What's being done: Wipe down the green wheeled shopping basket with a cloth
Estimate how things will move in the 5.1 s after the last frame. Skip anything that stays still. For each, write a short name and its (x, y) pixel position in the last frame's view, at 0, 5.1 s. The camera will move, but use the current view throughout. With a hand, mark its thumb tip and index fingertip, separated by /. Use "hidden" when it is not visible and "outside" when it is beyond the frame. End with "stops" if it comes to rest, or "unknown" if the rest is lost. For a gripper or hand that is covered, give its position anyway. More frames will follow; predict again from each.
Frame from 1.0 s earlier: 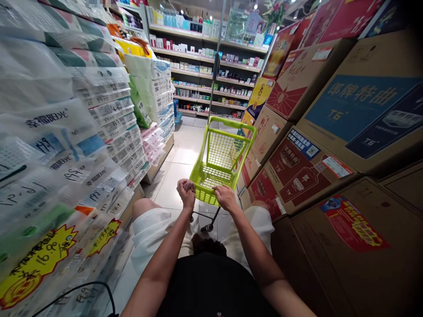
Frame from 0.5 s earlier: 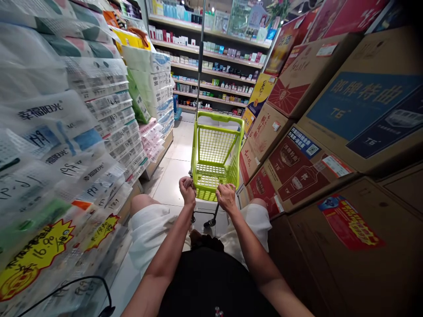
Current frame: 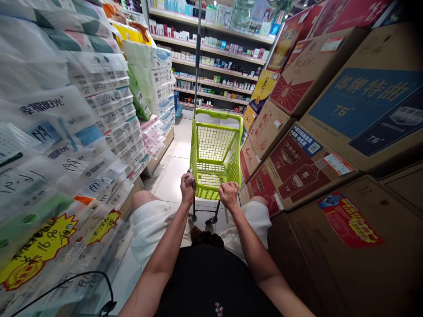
small pink cloth: (190, 180) (196, 165)
left hand: (193, 179)/(190, 180) (201, 168)/(194, 164)
right hand: (221, 188)/(220, 192) (233, 199)/(232, 205)

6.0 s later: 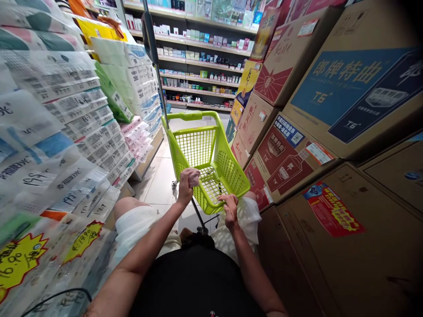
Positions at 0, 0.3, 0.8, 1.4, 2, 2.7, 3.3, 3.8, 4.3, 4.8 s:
green wheeled shopping basket: (206, 164) (206, 162) (206, 158) (203, 160) (201, 159) (196, 156) (193, 154) stops
small pink cloth: (194, 177) (215, 205) (214, 197) (204, 184) (196, 172) (185, 162) (157, 144) (167, 160) (156, 157) (174, 165)
left hand: (191, 180)/(194, 172) (212, 208)/(220, 203) (206, 201)/(217, 193) unknown
right hand: (226, 206)/(219, 203) (242, 208)/(237, 200) (237, 204)/(230, 196) (217, 196)/(213, 202) (215, 190)/(210, 189) (218, 181)/(213, 182) (202, 172)/(199, 171) (201, 174)/(198, 171) (200, 176)/(197, 171) (209, 174)/(205, 176)

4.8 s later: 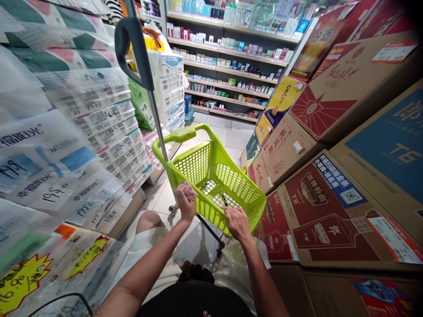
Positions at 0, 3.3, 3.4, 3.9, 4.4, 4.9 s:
green wheeled shopping basket: (211, 181) (208, 177) (208, 175) stops
small pink cloth: (188, 191) hidden (189, 192) (203, 215) (210, 231) (211, 203)
right hand: (226, 211)/(220, 210) (213, 201)/(202, 201) (211, 201)/(201, 200) (222, 198)/(214, 196) (224, 197)/(212, 198) (224, 198)/(212, 200)

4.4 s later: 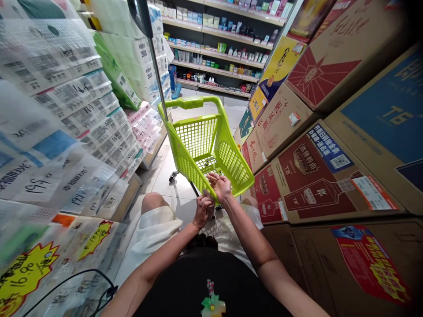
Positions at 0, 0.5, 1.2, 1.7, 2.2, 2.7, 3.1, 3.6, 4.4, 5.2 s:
green wheeled shopping basket: (206, 151) (206, 152) (209, 158) (204, 155) (206, 157) (205, 160) (199, 170) (191, 178) (191, 181) (192, 185)
small pink cloth: (209, 205) (209, 181) (191, 156) (166, 146) (152, 152) (164, 143) (163, 134) (155, 130) (168, 127) (168, 153)
left hand: (211, 206)/(212, 204) (208, 192)/(211, 189) (192, 158)/(194, 156) (178, 154)/(178, 149) (155, 161)/(157, 149) (164, 151)/(169, 141) (164, 139)/(167, 134) (158, 136)/(159, 129) (175, 133)/(174, 130) (173, 155)/(174, 154)
right hand: (220, 174)/(209, 176) (221, 175)/(209, 177) (211, 186)/(206, 184) (216, 180)/(215, 178) (209, 175)/(213, 177) (202, 183)/(198, 179) (196, 176)/(197, 162) (213, 149)/(214, 144) (214, 152)/(214, 149) (214, 153)/(214, 150)

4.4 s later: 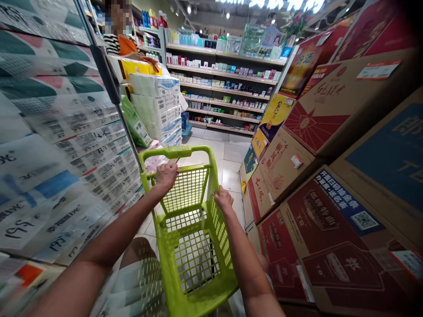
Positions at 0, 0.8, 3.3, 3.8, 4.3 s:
small pink cloth: (171, 166) (168, 192) (177, 180) (186, 177) (194, 174)
left hand: (177, 172)/(176, 169) (173, 194)/(174, 194) (180, 188)/(181, 190) unknown

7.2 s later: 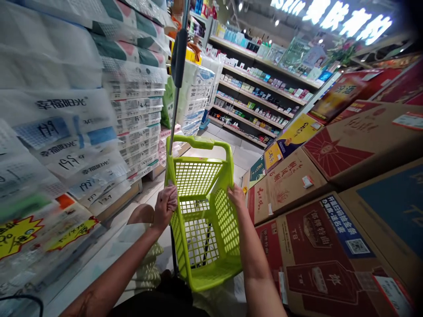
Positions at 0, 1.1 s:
green wheeled shopping basket: (202, 211) (213, 194)
right hand: (229, 188)/(231, 186) (203, 223)/(204, 208)

